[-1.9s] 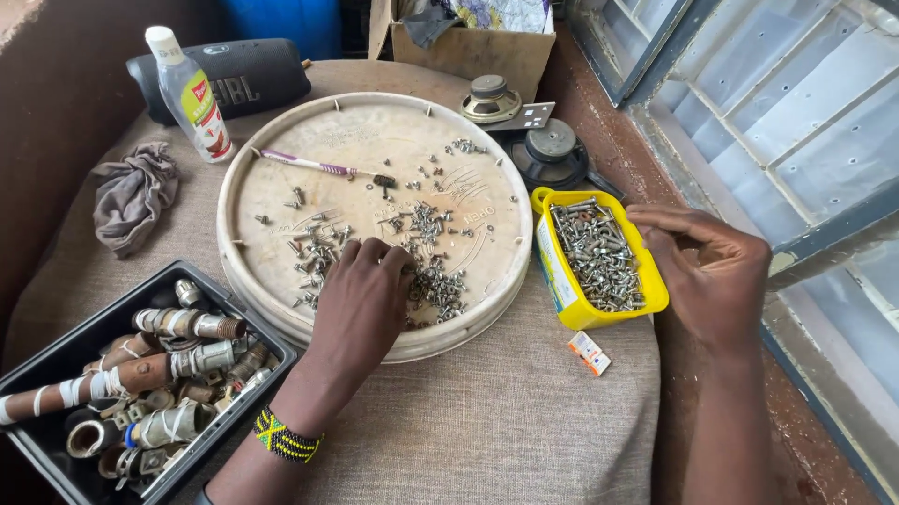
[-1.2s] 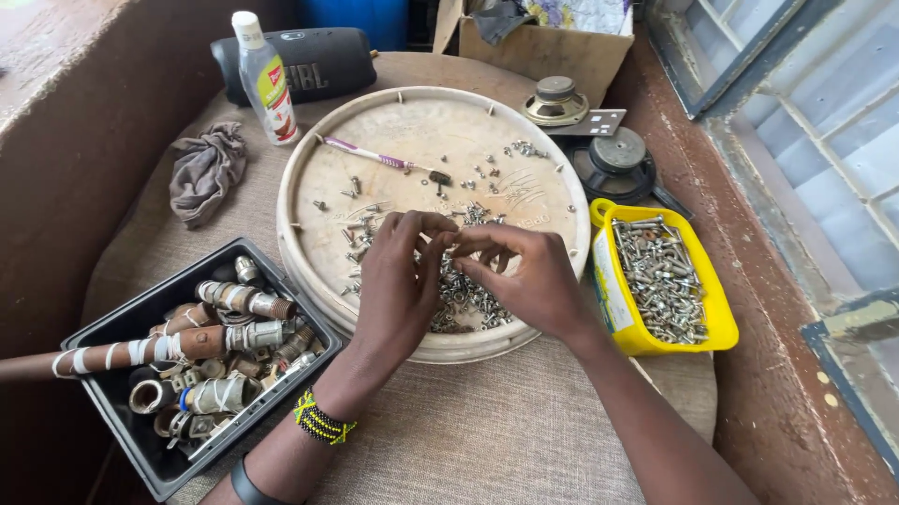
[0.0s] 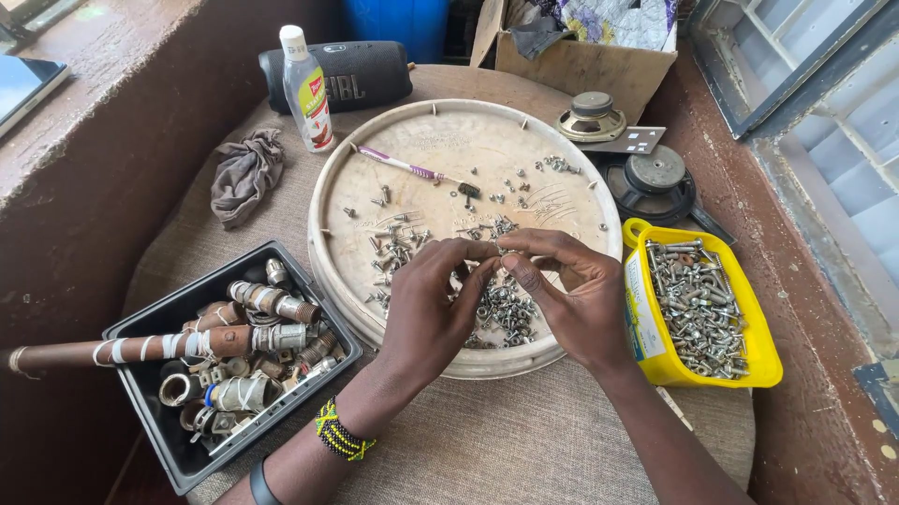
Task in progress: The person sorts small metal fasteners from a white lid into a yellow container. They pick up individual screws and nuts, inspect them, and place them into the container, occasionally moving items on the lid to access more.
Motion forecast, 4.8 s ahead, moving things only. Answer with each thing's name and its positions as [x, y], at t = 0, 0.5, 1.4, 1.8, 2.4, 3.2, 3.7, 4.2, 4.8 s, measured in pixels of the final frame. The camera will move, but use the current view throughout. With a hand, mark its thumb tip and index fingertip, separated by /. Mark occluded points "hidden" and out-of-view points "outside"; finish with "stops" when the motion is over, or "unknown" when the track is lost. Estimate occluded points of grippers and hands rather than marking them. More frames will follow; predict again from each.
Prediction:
small metal screw: [503, 252] [500, 258] [497, 271] stops
left hand: [492, 256]/[498, 253] [493, 262]/[492, 253] [487, 257]/[494, 288] stops
right hand: [507, 256]/[503, 237] [501, 270]/[509, 236] [496, 282]/[499, 262] [500, 276]/[497, 264] [500, 278]/[501, 253] [495, 279]/[501, 243] [498, 275]/[511, 232] stops

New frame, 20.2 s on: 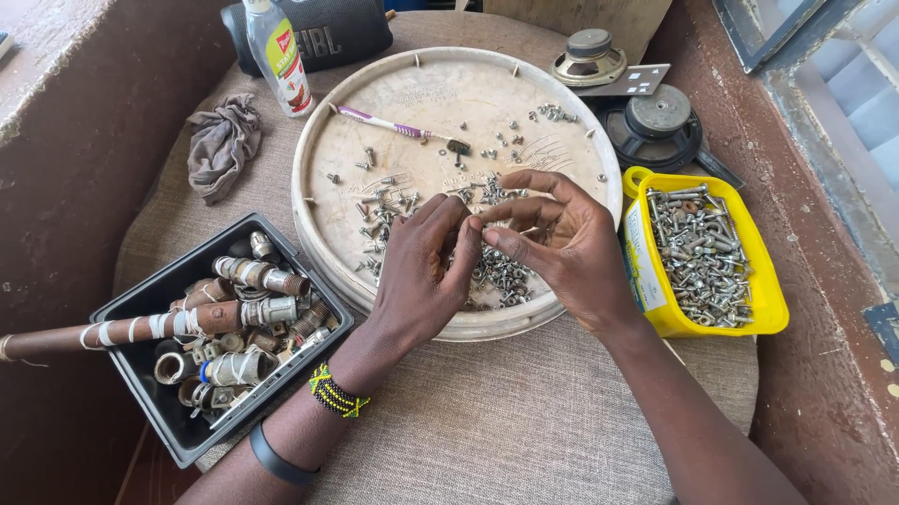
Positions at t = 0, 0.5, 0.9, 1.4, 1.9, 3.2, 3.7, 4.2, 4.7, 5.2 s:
small metal screw: [483, 226] [484, 227] [491, 220] [518, 194] [499, 205] [489, 218] [490, 220] [548, 185] hidden hidden
left hand: [476, 216]/[475, 244] [474, 214]/[477, 243] [465, 211]/[472, 243] [421, 192]/[438, 220] [452, 201]/[463, 197] [480, 217]/[480, 213] [483, 219]/[481, 217] [443, 197]/[460, 197] [397, 249]/[420, 192] [397, 232]/[404, 217]
right hand: [481, 238]/[498, 182] [480, 243]/[500, 184] [492, 222]/[507, 192] [522, 196]/[529, 184] [502, 213]/[505, 183] [494, 223]/[491, 202] [488, 227]/[489, 204] [551, 188]/[551, 184] [691, 207]/[688, 192] [486, 289]/[469, 239]

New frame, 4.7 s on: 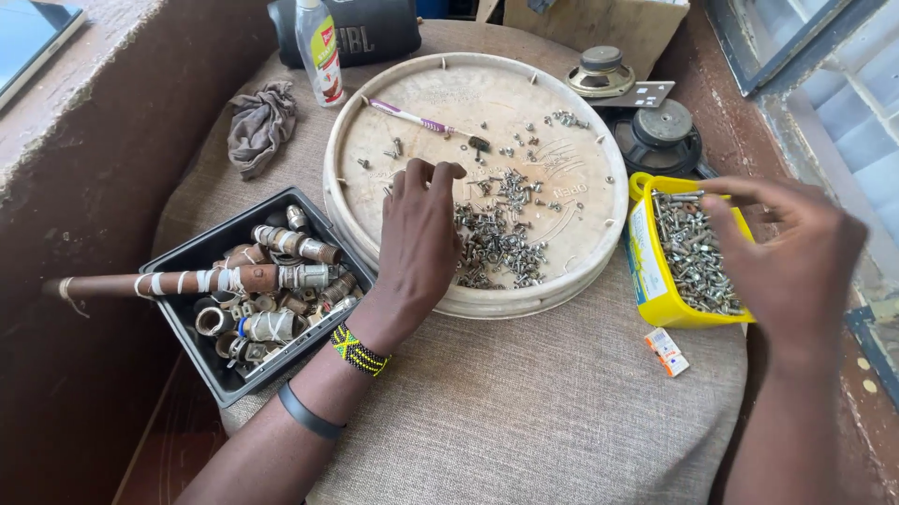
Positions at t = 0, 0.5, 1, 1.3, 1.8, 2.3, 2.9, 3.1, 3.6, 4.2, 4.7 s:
small brownish fastener: hidden hidden hidden hidden hidden [497, 219] [405, 221] [292, 274] hidden hidden hidden
pile of small screws and nuts: [496, 240] [496, 240] [496, 240] [496, 240] [496, 240] [496, 240] [496, 240] [496, 240] [496, 240] [502, 220] [483, 224]
left hand: [427, 229]/[453, 178] [430, 213]/[437, 199] [477, 242]/[481, 227] [473, 233]/[468, 234] [463, 239]/[474, 228] [461, 242]/[477, 224] [475, 233]/[484, 225] [480, 232]/[488, 223] [486, 246]/[512, 231] [498, 252]/[492, 205] [423, 226]/[438, 182]
right hand: [700, 200]/[698, 185] [509, 269]/[493, 225] [523, 241]/[509, 212] [518, 237]/[506, 215] [505, 233]/[492, 224] [504, 219]/[501, 213] [408, 217]/[404, 211] [304, 264]/[292, 260] [516, 188]/[505, 183] [522, 271]/[498, 220] [525, 238]/[502, 189]

